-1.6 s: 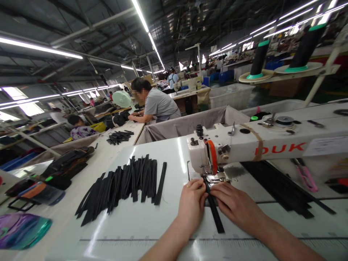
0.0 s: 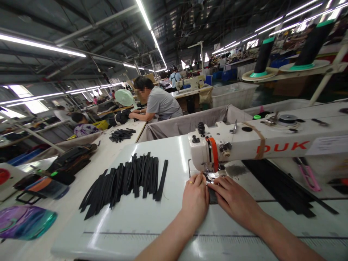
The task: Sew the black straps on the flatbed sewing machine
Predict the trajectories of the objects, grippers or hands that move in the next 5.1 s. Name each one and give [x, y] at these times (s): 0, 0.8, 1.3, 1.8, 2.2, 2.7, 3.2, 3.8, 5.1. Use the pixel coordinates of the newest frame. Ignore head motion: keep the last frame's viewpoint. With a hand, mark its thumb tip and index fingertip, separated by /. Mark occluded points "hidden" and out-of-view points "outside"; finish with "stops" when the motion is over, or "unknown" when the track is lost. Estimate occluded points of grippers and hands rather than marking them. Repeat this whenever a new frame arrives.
black strap: [209, 182] [209, 182] [209, 180] [203, 175] [173, 167] [165, 172] stops
black strap: hidden hidden hidden hidden [255, 191] [206, 216] [214, 213] [215, 214] [208, 189]
left hand: [205, 186]/[210, 179] [205, 186]/[210, 182] [205, 186]/[210, 184] [199, 179]/[206, 179] [183, 173]/[186, 177] [204, 185]/[204, 176] [206, 184]/[209, 185] [205, 183]/[208, 185] [204, 182]/[210, 187]
right hand: [217, 191]/[207, 186] [216, 191]/[207, 186] [217, 192]/[208, 187] [240, 181]/[231, 175] [252, 188]/[244, 180] [214, 205]/[204, 202] [219, 201]/[205, 194] [218, 199]/[205, 194] [223, 196]/[210, 196]

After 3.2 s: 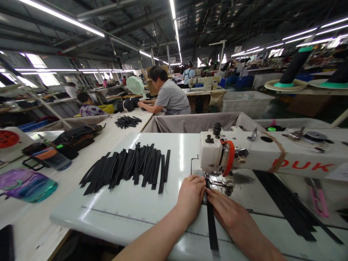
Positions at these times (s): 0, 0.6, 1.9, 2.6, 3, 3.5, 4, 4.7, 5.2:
black strap: [211, 215] [212, 217] [209, 191] [209, 185] [210, 183] [194, 175] [203, 175] [212, 208] [210, 199]
left hand: [207, 186]/[210, 188] [206, 185]/[208, 187] [205, 184]/[211, 189] [207, 183]/[211, 189] [206, 185]/[211, 190] [189, 180]/[190, 183] [201, 177]/[200, 173] [200, 180]/[204, 181] [204, 186]/[208, 186]
right hand: [219, 205]/[205, 195] [218, 203]/[206, 196] [223, 201]/[210, 198] [222, 198]/[207, 188] [223, 199]/[208, 189] [222, 199]/[211, 195] [222, 199]/[212, 196] [217, 212]/[203, 207] [218, 207]/[204, 196]

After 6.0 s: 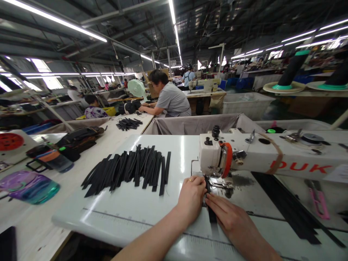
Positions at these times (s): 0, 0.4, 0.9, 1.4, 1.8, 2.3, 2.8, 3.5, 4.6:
black strap: [210, 202] [210, 199] [208, 189] [209, 184] [209, 182] [209, 182] [179, 164] [172, 165] [172, 165]
black strap: hidden hidden hidden hidden hidden hidden [260, 199] [213, 211] [211, 204]
left hand: [205, 188]/[208, 187] [206, 187]/[208, 190] [204, 185]/[209, 187] [205, 185]/[210, 186] [206, 186]/[210, 189] [205, 187]/[210, 189] [189, 174]/[190, 176] [199, 186]/[201, 176] [206, 188]/[209, 189]
right hand: [219, 208]/[205, 199] [224, 207]/[205, 195] [224, 202]/[212, 204] [222, 197]/[209, 188] [222, 198]/[209, 188] [239, 195]/[229, 187] [262, 203]/[261, 203] [218, 205]/[206, 199] [216, 201]/[206, 195]

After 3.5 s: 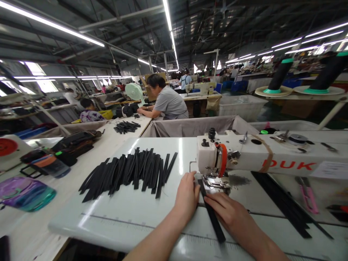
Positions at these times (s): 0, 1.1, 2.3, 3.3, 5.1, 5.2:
black strap: [211, 211] [209, 204] [208, 184] [207, 183] [147, 158] [178, 185]
left hand: [197, 187]/[200, 177] [204, 189]/[207, 190] [204, 187]/[209, 190] [203, 188]/[208, 190] [148, 161]/[149, 161] [173, 171]/[174, 169]
right hand: [216, 205]/[205, 199] [214, 201]/[204, 196] [217, 197]/[207, 190] [216, 198]/[207, 191] unknown

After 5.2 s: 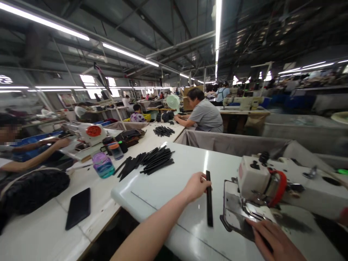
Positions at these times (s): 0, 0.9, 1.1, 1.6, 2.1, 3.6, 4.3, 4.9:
black strap: [209, 199] [248, 250] [248, 249] [248, 253] [247, 252] [243, 214] stops
left hand: [206, 183]/[206, 182] [243, 233]/[247, 211] [243, 233]/[247, 212] [241, 230]/[246, 212] [239, 228]/[244, 211] [240, 218]/[245, 222] [239, 214]/[245, 216] [240, 213]/[245, 215]

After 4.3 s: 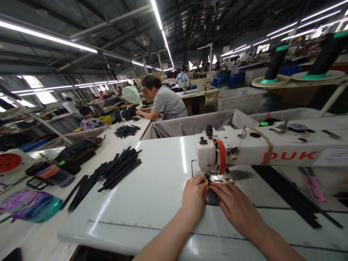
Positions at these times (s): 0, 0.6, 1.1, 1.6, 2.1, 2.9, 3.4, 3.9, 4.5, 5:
black strap: [209, 183] [209, 183] [210, 182] [195, 174] [183, 168] [149, 173] stops
black strap: hidden hidden hidden [287, 188] [253, 208] [215, 206] [213, 200] [213, 201] [214, 197] [211, 188]
left hand: [207, 187]/[211, 186] [207, 185]/[211, 185] [208, 187]/[212, 187] [194, 179]/[190, 165] [192, 180]/[190, 169] [204, 187]/[206, 183] [205, 182]/[209, 183] [207, 183]/[211, 185] stops
right hand: [224, 198]/[209, 188] [223, 197]/[209, 188] [224, 198]/[210, 189] [281, 184]/[277, 187] [248, 207]/[252, 205] [218, 198]/[206, 192] [222, 202]/[209, 194] [221, 204]/[208, 195] [222, 199]/[208, 191] [225, 200]/[214, 204]

